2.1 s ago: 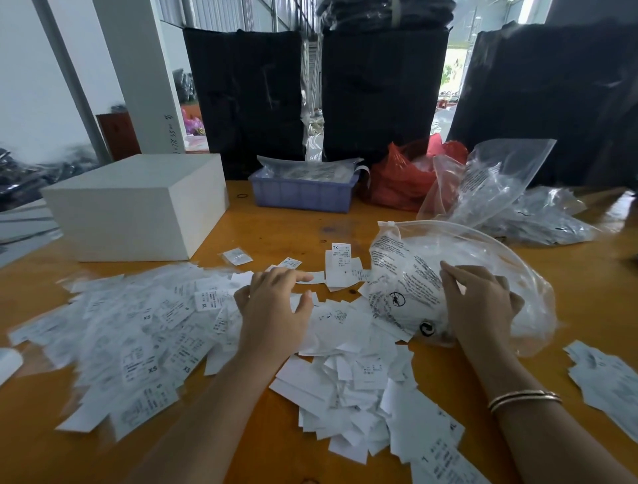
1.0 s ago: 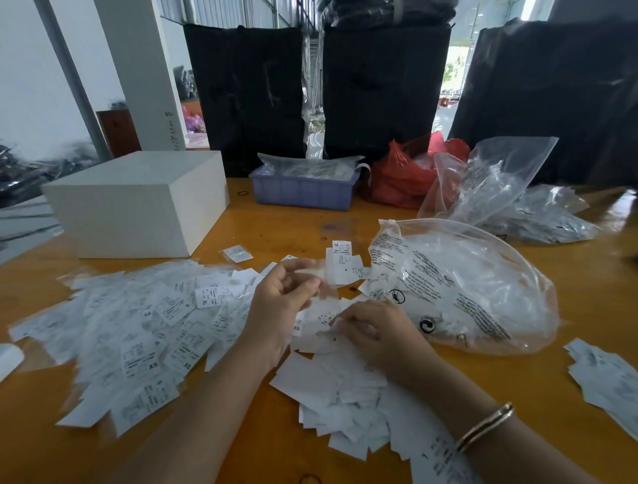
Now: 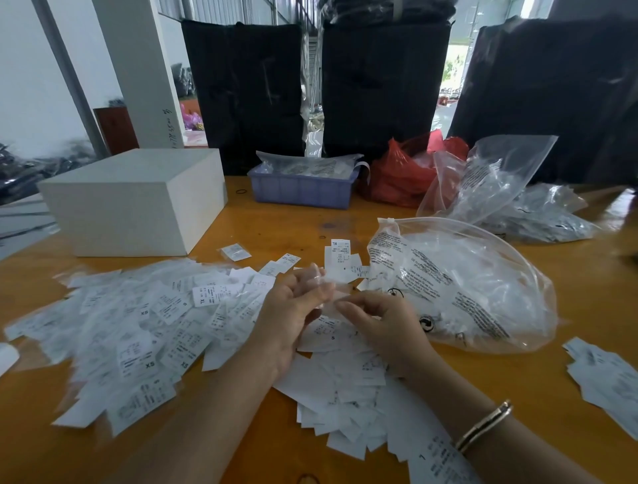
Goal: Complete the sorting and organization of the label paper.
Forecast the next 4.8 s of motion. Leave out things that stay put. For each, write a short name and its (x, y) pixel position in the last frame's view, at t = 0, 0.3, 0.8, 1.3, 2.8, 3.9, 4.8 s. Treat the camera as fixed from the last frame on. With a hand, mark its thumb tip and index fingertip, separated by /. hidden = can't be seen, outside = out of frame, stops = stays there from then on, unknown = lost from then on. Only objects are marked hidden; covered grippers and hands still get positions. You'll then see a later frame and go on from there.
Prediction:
small clear plastic sleeve: (321, 287) (319, 285) (312, 283) (311, 281) (342, 292) hidden (250, 317)
white printed paper label: (341, 295) (357, 280) (361, 280) (357, 279) (346, 292) hidden (253, 315)
left hand: (335, 282)/(326, 266) (333, 283)/(331, 270) (317, 273)/(314, 263) (315, 273)/(311, 262) (336, 287)/(332, 284) (296, 280)/(290, 267) (352, 295)/(352, 278)
right hand: (335, 302)/(330, 304) (359, 289)/(355, 279) (370, 290)/(358, 277) (360, 291)/(358, 263) (361, 289)/(354, 274) (443, 269)/(440, 264) (355, 292)/(346, 292)

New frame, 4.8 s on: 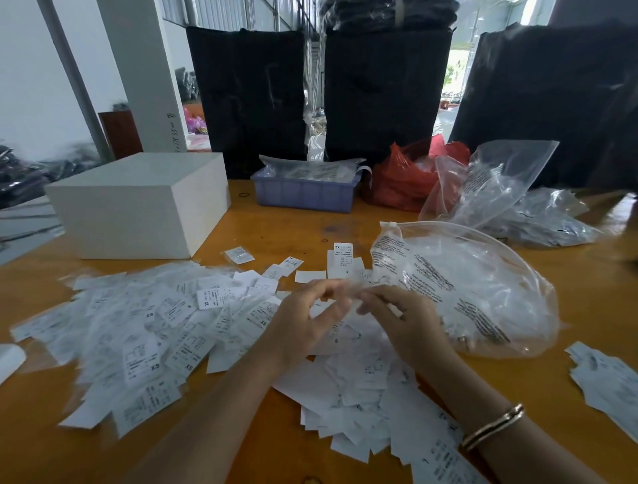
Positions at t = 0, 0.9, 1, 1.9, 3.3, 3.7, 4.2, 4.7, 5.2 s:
small clear plastic sleeve: (345, 292) (325, 285) (324, 287) (325, 288) (342, 294) (340, 293) (337, 292) (345, 288) (344, 289)
white printed paper label: hidden (369, 297) (369, 297) (378, 289) (389, 282) (385, 284) (382, 283) (390, 275) (378, 287)
left hand: (356, 298)/(356, 281) (315, 270)/(318, 279) (314, 275)/(315, 274) (331, 285)/(326, 271) (340, 288)/(344, 292) (335, 283)/(342, 292) (347, 295)/(342, 283) (344, 286)/(347, 287) (342, 287)/(346, 285)
right hand: (359, 296)/(350, 296) (375, 295)/(365, 287) (382, 287)/(373, 277) (388, 287)/(368, 280) (383, 281)/(377, 275) (377, 284)/(371, 276) (375, 282)/(368, 279) (388, 272)/(378, 272) (372, 284)/(369, 289)

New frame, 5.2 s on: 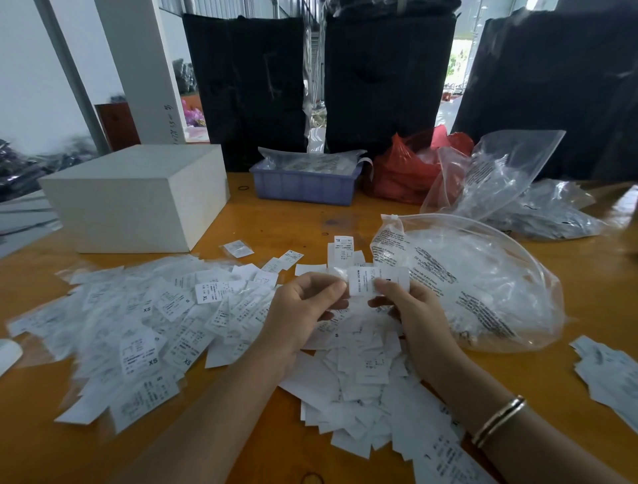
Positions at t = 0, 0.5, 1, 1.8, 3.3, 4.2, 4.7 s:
small clear plastic sleeve: (344, 282) (359, 291) (346, 303) hidden hidden (256, 302) (256, 302)
white printed paper label: (379, 280) (367, 288) (347, 302) hidden hidden (257, 300) (257, 300)
small clear plastic sleeve: hidden hidden hidden hidden (324, 273) (339, 285) (336, 286)
left hand: (342, 281)/(346, 278) (343, 285)/(353, 280) (352, 295)/(348, 282) (272, 277)/(272, 255) (318, 263)/(320, 266) (341, 277)/(339, 285) (344, 290)/(335, 283)
right hand: (373, 277)/(370, 283) (372, 279)/(366, 290) (358, 291)/(357, 289) (356, 309)/(350, 287) (338, 312)/(330, 317) (374, 283)/(390, 235) (385, 283)/(368, 281)

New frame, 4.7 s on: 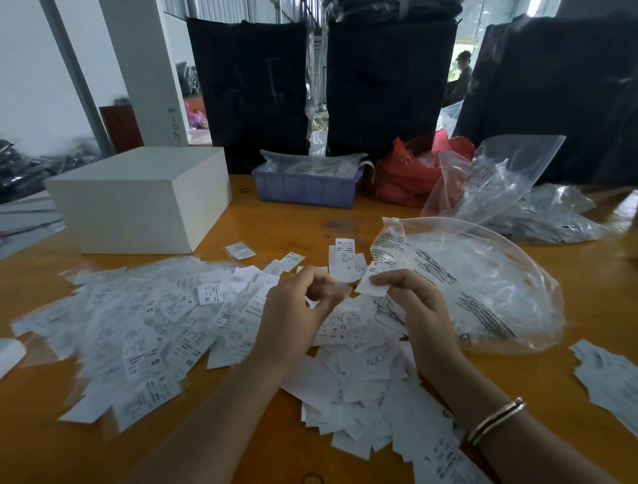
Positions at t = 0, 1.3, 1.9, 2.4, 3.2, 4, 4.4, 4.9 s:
small clear plastic sleeve: (337, 288) (349, 306) (349, 307) (356, 296) (263, 273) (248, 309) stops
white printed paper label: (376, 280) (381, 295) (373, 303) (361, 294) (263, 273) (248, 309) stops
small clear plastic sleeve: hidden hidden hidden hidden hidden (354, 301) (334, 275) (307, 266)
left hand: (345, 292)/(336, 285) (362, 304)/(360, 301) (362, 311)/(363, 305) (357, 295)/(355, 291) (268, 264)/(260, 252) (357, 320)/(364, 275) (329, 278)/(333, 282) (322, 274)/(317, 260)
right hand: (386, 286)/(369, 284) (390, 285)/(381, 286) (381, 293)/(370, 294) (376, 282)/(378, 243) (463, 275)/(462, 260) (365, 291)/(358, 304) (345, 324)/(333, 299) (369, 300)/(360, 300)

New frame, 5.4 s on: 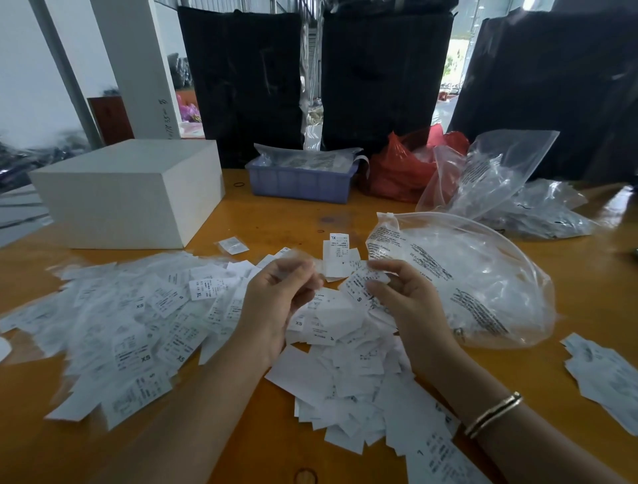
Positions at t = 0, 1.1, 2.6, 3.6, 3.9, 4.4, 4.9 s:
small clear plastic sleeve: (302, 267) (331, 281) (268, 273) (256, 302) stops
white printed paper label: (363, 284) (353, 288) (268, 273) (257, 302) stops
small clear plastic sleeve: hidden hidden hidden hidden (391, 266) (331, 274) (309, 265)
left hand: (311, 262)/(314, 264) (334, 274)/(329, 262) (279, 271)/(274, 245) (332, 301)/(345, 294) (345, 285)/(349, 272) (320, 267)/(322, 267) (315, 265)/(315, 263)
right hand: (364, 280)/(365, 262) (358, 284)/(364, 282) (462, 270)/(456, 259) (449, 264)/(445, 268) (403, 262)/(401, 253) (351, 299)/(343, 273) (356, 292)/(345, 294)

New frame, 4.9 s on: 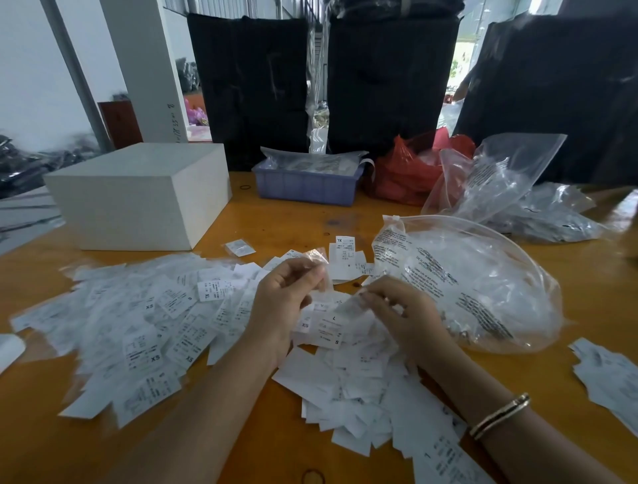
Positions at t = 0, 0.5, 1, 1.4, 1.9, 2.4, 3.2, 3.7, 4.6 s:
small clear plastic sleeve: (316, 267) (314, 273) (319, 273) (323, 275) (337, 292) (347, 289) (345, 288) (348, 288) (348, 295)
white printed paper label: (354, 305) (359, 304) (383, 297) (370, 305) (374, 299) (390, 278) (386, 280) (387, 279) (369, 295)
left hand: (322, 268)/(322, 265) (321, 270)/(312, 251) (325, 271)/(314, 253) (333, 275)/(323, 256) (354, 300)/(348, 278) (349, 288)/(351, 295) (351, 292)/(353, 300) (345, 283)/(349, 293) (352, 293)/(353, 291)
right hand: (362, 295)/(352, 296) (363, 300)/(367, 299) (371, 292)/(363, 286) (358, 306)/(356, 272) (359, 300)/(361, 276) (385, 275)/(385, 264) (384, 278)/(384, 265) (385, 278)/(384, 264) (366, 294)/(363, 280)

